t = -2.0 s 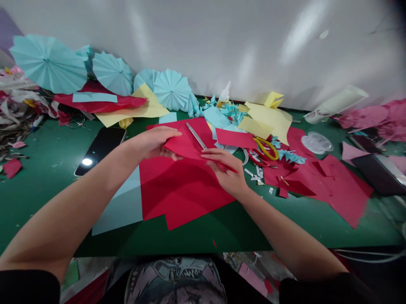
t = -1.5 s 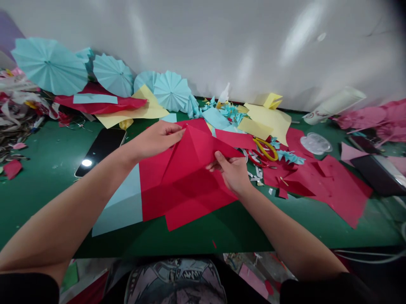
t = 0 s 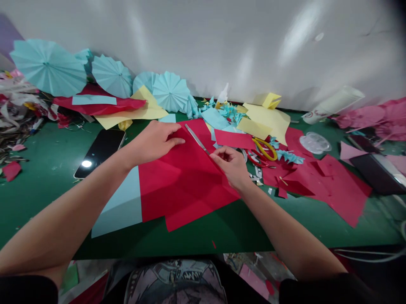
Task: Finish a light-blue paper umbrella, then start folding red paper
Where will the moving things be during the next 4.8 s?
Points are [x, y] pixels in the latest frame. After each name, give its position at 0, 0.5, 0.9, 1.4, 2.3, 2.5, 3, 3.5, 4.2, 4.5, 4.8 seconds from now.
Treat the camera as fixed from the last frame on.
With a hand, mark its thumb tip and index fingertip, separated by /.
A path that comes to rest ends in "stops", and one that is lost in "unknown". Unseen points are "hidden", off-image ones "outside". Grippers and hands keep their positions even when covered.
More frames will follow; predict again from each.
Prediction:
creased red paper square: [189, 154] [194, 164] [194, 169] [203, 163] [193, 144] [192, 146] [188, 159] [193, 188] [193, 188] [192, 185] [187, 167]
left hand: [183, 139]/[173, 143] [187, 144]/[194, 150] [186, 149]/[195, 158] [203, 155]/[204, 159] [172, 139]/[173, 144] [166, 135]/[174, 134] [152, 134]/[161, 139] [185, 160]/[178, 158] [189, 168]/[192, 177] [187, 165]/[188, 174] [178, 143]/[174, 153]
right hand: [211, 154]/[213, 157] [207, 164]/[200, 161] [203, 184]/[196, 159] [209, 163]/[205, 164] [219, 149]/[218, 146] [220, 152]/[218, 149] [227, 156]/[221, 155] [201, 174]/[198, 170] [192, 179]/[201, 187] [195, 178]/[202, 186] [207, 166]/[208, 174]

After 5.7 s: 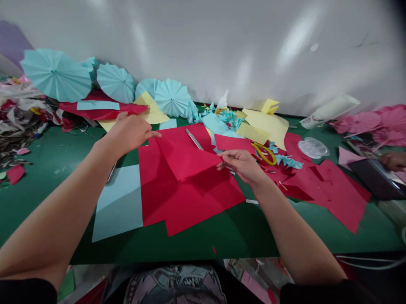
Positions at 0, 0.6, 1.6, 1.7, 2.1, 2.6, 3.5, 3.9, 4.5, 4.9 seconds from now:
creased red paper square: [185, 159] [202, 160] [199, 147] [200, 147] [201, 152] [198, 166] [189, 148] [197, 167] [189, 184] [188, 184]
right hand: [221, 156]/[216, 157] [226, 151]/[224, 149] [218, 158]/[220, 162] [219, 158]/[221, 162] [219, 160]/[217, 155] [224, 160]/[225, 160] [211, 181]/[204, 186] [205, 166]/[204, 163] [197, 188]/[197, 182] [197, 183]/[202, 182]

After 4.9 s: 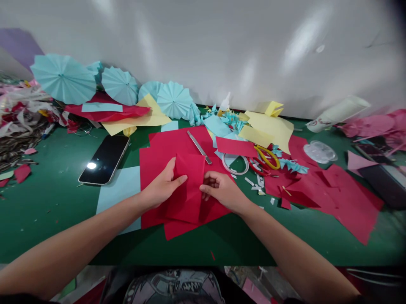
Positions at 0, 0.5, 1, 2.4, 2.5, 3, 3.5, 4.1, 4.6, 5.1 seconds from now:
creased red paper square: [188, 187] [189, 189] [189, 191] [190, 196] [190, 197] [194, 203] [190, 210] [190, 214] [189, 217] [188, 211]
left hand: [189, 172]/[185, 156] [191, 174]/[185, 157] [191, 175]/[184, 158] [192, 177]/[189, 163] [192, 177]/[190, 165] [196, 185]/[196, 170] [192, 176]/[184, 187] [191, 178]/[181, 191] [191, 179]/[177, 192] [186, 174]/[176, 188]

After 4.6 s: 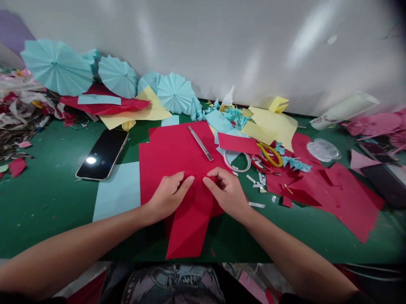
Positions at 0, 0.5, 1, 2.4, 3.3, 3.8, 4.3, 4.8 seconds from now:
creased red paper square: [190, 215] [189, 209] [187, 211] [201, 208] [208, 163] [204, 165] [198, 182] [197, 168]
left hand: [192, 176]/[178, 189] [187, 171]/[177, 185] [188, 170]/[176, 187] [213, 164]/[208, 170] [217, 147]/[214, 150] unknown
right hand: [203, 178]/[207, 181] [197, 186]/[200, 176] [202, 178]/[204, 178] [209, 171]/[218, 183] [219, 163]/[223, 177] [213, 166]/[226, 180] [202, 178]/[216, 190] [204, 176]/[207, 189]

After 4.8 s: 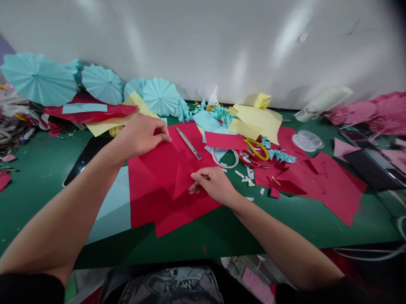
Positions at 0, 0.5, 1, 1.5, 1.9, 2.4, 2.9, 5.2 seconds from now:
creased red paper square: [183, 167] [175, 159] [175, 157] [174, 162] [178, 170] [180, 171] [186, 160] [181, 171]
left hand: [168, 134]/[166, 140] [166, 132]/[163, 138] [164, 135]/[162, 139] [163, 141]/[165, 142] [170, 148]/[175, 148] [176, 148]/[179, 148] [185, 125]/[186, 126] [153, 154]/[156, 162]
right hand: [190, 174]/[194, 186] [201, 168]/[200, 155] [193, 185]/[187, 162] [185, 185]/[187, 159] [183, 199]/[183, 161] [186, 195]/[185, 160] [199, 167]/[200, 172] [209, 157]/[206, 165]

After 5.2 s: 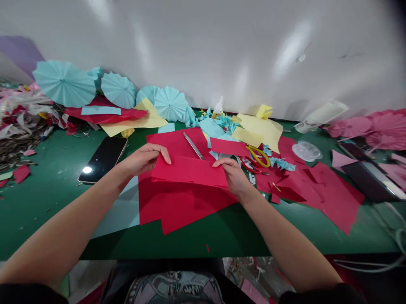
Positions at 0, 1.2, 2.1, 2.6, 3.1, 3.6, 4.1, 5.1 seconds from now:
creased red paper square: [190, 171] [188, 175] [189, 177] [189, 179] [191, 183] [189, 190] [189, 200] [190, 203]
left hand: [165, 155]/[168, 162] [186, 162]/[181, 149] [188, 167]/[179, 151] [189, 169]/[179, 152] [192, 174]/[184, 156] [194, 169]/[194, 174] [198, 177]/[199, 180] [198, 174]/[200, 180]
right hand: [216, 160]/[212, 167] [199, 172]/[201, 171] [196, 178]/[202, 181] [195, 177]/[201, 183] [196, 175]/[200, 177] [195, 181]/[200, 184] [201, 173]/[202, 166] [200, 173]/[205, 172]

